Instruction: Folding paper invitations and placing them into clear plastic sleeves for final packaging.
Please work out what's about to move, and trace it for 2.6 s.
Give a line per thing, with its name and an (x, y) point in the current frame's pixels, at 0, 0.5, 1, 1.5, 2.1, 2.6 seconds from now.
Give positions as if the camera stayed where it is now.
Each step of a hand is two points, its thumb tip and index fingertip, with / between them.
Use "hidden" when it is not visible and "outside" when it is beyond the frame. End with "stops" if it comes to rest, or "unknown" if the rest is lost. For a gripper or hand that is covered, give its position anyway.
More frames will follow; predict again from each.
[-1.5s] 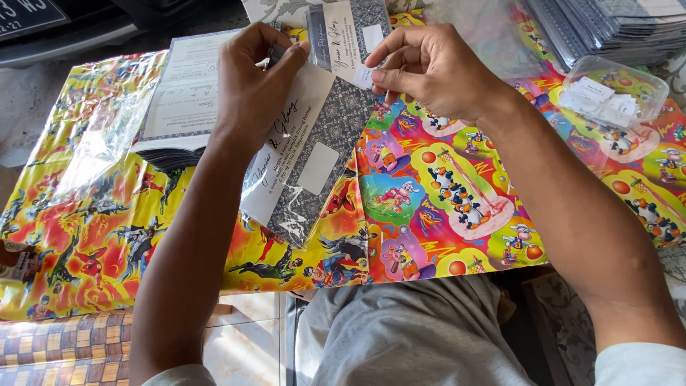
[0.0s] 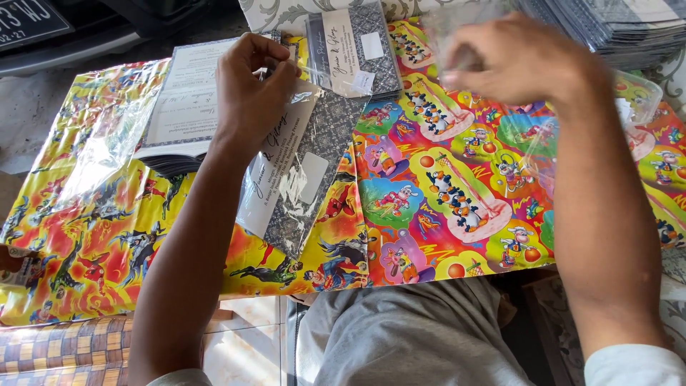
grey patterned invitation in clear sleeve: (297, 166) (298, 167) (306, 160) (306, 161) (308, 163) (310, 170)
small white paper slip: hidden hidden hidden (591, 89) (535, 3) (426, 16)
left hand: (290, 67)/(290, 60) (297, 67)/(299, 60) (296, 60)/(300, 51) (297, 64)/(302, 54) (304, 66)/(306, 55) (308, 84)/(318, 65)
right hand: (457, 80)/(453, 70) (566, 104)/(578, 95) (568, 105)/(582, 100) (583, 77)/(600, 79) outside/(556, 35) (427, 18)/(436, 14)

